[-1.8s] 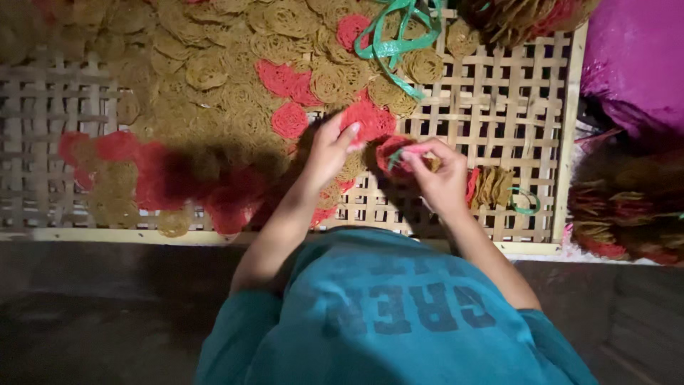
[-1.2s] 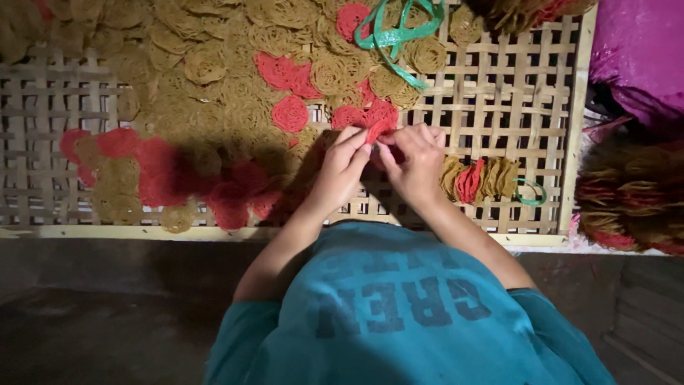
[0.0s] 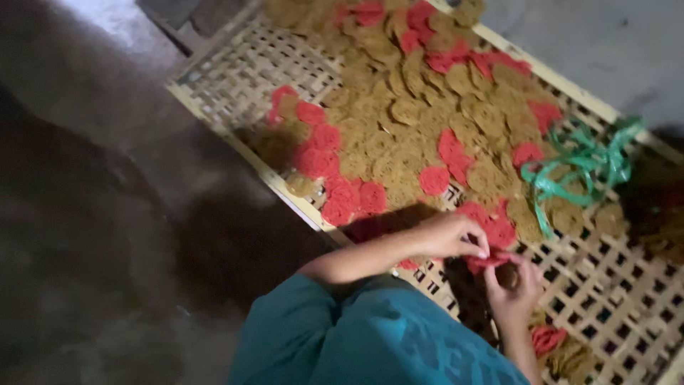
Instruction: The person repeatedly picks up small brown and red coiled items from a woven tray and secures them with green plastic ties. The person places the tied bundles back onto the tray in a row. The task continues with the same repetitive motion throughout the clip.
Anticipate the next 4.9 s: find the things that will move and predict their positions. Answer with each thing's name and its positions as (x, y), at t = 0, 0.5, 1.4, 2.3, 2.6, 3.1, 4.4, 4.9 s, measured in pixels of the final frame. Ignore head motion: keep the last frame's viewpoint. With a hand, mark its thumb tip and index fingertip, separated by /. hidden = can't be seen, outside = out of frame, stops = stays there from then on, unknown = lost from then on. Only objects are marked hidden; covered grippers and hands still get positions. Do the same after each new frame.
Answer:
stack of brown and red crackers on a green tie: (543, 339) (538, 324) (500, 292) (525, 309) (519, 286) (518, 282) (610, 295) (558, 295)
left hand: (480, 257)/(484, 253) (485, 256)/(482, 257) (499, 259)/(508, 262) (459, 242)/(479, 238) (455, 206)/(465, 208) (442, 196)/(451, 196) (542, 169)/(548, 189) (445, 192)/(454, 197)
right hand: (489, 264)/(502, 255) (492, 267)/(502, 257) (526, 265)/(535, 254) outside outside (581, 381)/outside outside (678, 352)/(671, 354)

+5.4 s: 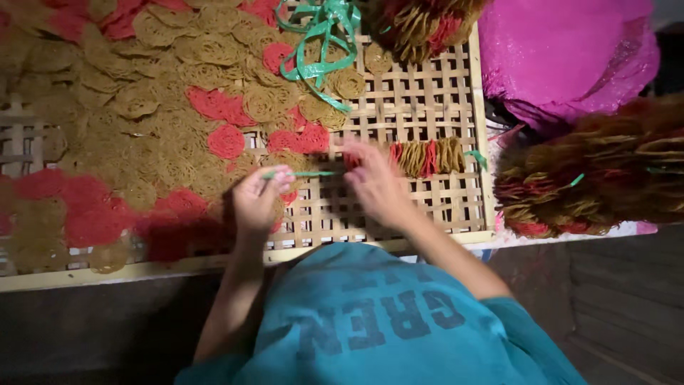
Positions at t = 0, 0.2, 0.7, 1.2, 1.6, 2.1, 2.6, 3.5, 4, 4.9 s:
stack of brown and red crackers on a green tie: (408, 158) (412, 158) (430, 165) (430, 171) (424, 167) (426, 164) (427, 163) stops
brown coiled cracker: hidden hidden hidden (247, 67) (276, 156) (302, 163) (305, 159) (312, 161) (320, 172) (362, 182)
left hand: (283, 177)/(286, 170) (292, 192)/(294, 186) (284, 163)/(285, 160) (252, 92)/(243, 66) (270, 154)/(266, 142) (294, 163)/(282, 139) (299, 169)/(294, 151) (312, 175)/(306, 155) (316, 165)/(318, 155) (311, 172)/(308, 145)
right hand: (352, 172)/(348, 146) (296, 197)/(293, 175) (327, 178)/(326, 175) (336, 166)/(335, 163) (325, 169)/(323, 166) (329, 171)/(328, 170) (327, 172)/(329, 167) (323, 174)/(323, 166) (330, 163)/(335, 159) (372, 154)/(369, 156)

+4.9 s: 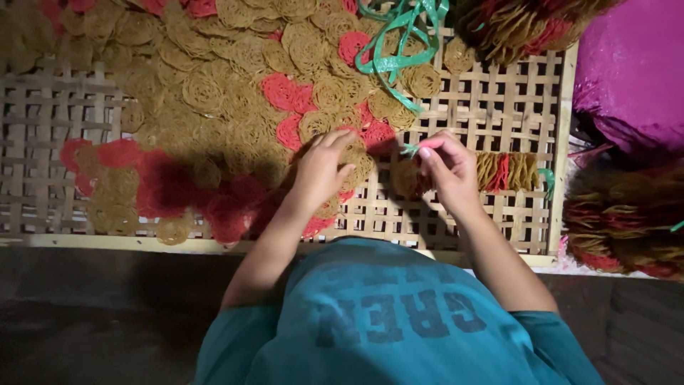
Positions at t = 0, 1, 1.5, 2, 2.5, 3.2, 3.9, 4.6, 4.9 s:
brown coiled cracker: (347, 145) (371, 150) (379, 153) (401, 174) hidden hidden hidden hidden hidden
brown coiled cracker: (316, 126) (316, 126) (316, 126) (316, 126) (322, 129) (365, 143) (390, 146) (393, 158) hidden
left hand: (355, 159)/(357, 131) (359, 156)/(363, 144) (373, 146)/(378, 138) (380, 150)/(377, 127) (332, 137)/(310, 109) (356, 159)/(361, 141) (378, 152)/(386, 141) (373, 145)/(376, 142) (386, 152)/(388, 149)
right hand: (422, 150)/(418, 151) (384, 160)/(386, 153) (385, 154)/(391, 148) (418, 172)/(405, 161) (423, 167)/(417, 169) (377, 162)/(382, 158) (396, 150)/(401, 147) (402, 154)/(397, 145) (402, 167)/(399, 150)

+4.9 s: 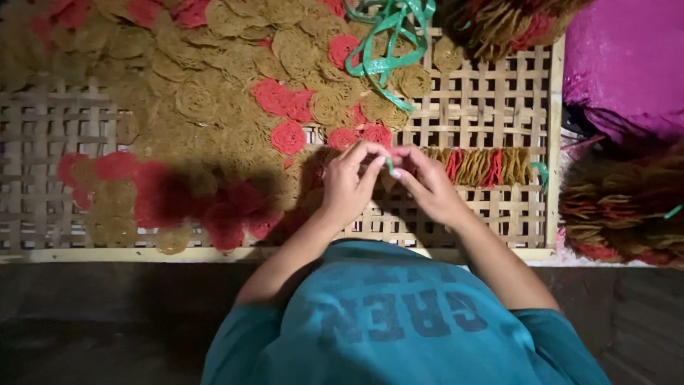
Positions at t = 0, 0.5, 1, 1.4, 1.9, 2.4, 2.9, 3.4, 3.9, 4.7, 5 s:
brown coiled cracker: (328, 106) (340, 117) (365, 144) (368, 146) (374, 148) (368, 149) (373, 152) (373, 152) (374, 154) (374, 159) (383, 159)
left hand: (380, 160)/(381, 157) (327, 127)/(326, 119) (348, 154)/(352, 146) (354, 158)/(354, 148) (362, 161)/(358, 151) (357, 160)/(358, 149) (367, 164)/(361, 151) (368, 165)/(363, 151) (369, 166)/(363, 152) (367, 155)/(370, 146) (380, 152)/(380, 140)
right hand: (395, 174)/(392, 157) (402, 167)/(401, 166) (382, 161)/(383, 156) (381, 160)/(384, 157) (377, 161)/(383, 158) (386, 157)/(391, 154) (380, 158)/(383, 151) (382, 158)/(382, 148) (384, 160)/(385, 154) (385, 162)/(385, 159) (387, 158)/(394, 140)

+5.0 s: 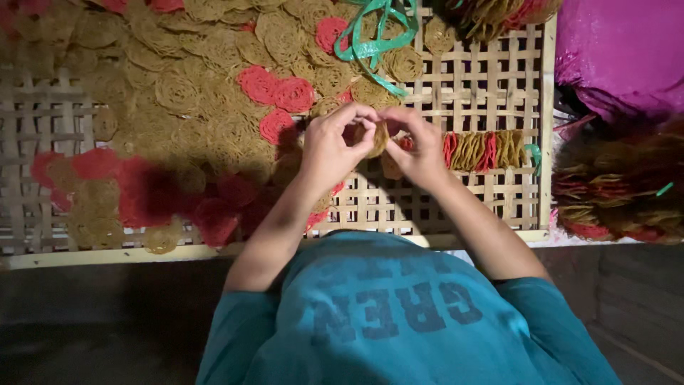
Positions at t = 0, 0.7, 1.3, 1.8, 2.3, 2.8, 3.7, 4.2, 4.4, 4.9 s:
brown coiled cracker: (374, 138) (382, 151) hidden hidden hidden hidden hidden hidden hidden hidden
brown coiled cracker: hidden hidden (335, 146) (348, 134) (355, 135) (356, 137) (372, 135) (376, 140) stops
left hand: (372, 130)/(371, 117) (374, 149)/(361, 119) (330, 143)/(319, 128) (330, 135)/(336, 117) (337, 138)/(344, 119) (347, 141)/(352, 121) (363, 170)/(385, 144) (367, 155)/(367, 147) stops
right hand: (379, 136)/(386, 118) (362, 126)/(358, 126) (401, 141)/(393, 139) (367, 148)/(362, 138) (369, 146)/(364, 135) (368, 145)/(365, 137) (388, 151)/(394, 114) (382, 159)/(401, 120) (382, 162)/(407, 125) (382, 164)/(406, 126)

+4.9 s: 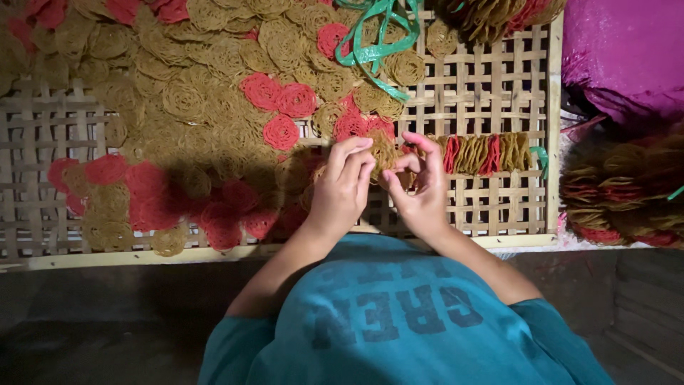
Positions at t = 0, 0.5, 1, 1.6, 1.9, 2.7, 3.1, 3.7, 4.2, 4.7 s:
brown coiled cracker: (382, 154) (366, 159) (385, 183) hidden hidden hidden hidden hidden hidden hidden
brown coiled cracker: hidden hidden (202, 106) (308, 134) (342, 151) (329, 157) (340, 167) (347, 172) (351, 162) (350, 159)
left hand: (369, 167)/(371, 159) (357, 159)/(351, 140) (237, 116)/(206, 94) (286, 139)/(294, 125) (327, 153)/(331, 138) (345, 167)/(347, 157) (364, 175)/(360, 155) (357, 167)/(354, 167) (341, 170)/(351, 141) (346, 169)/(338, 132)
right hand: (384, 176)/(407, 138) (377, 178)/(382, 149) (396, 169)/(393, 163) (376, 170)/(374, 166) (367, 165)/(365, 158) (368, 162)/(368, 158) (371, 167)/(370, 168) stops

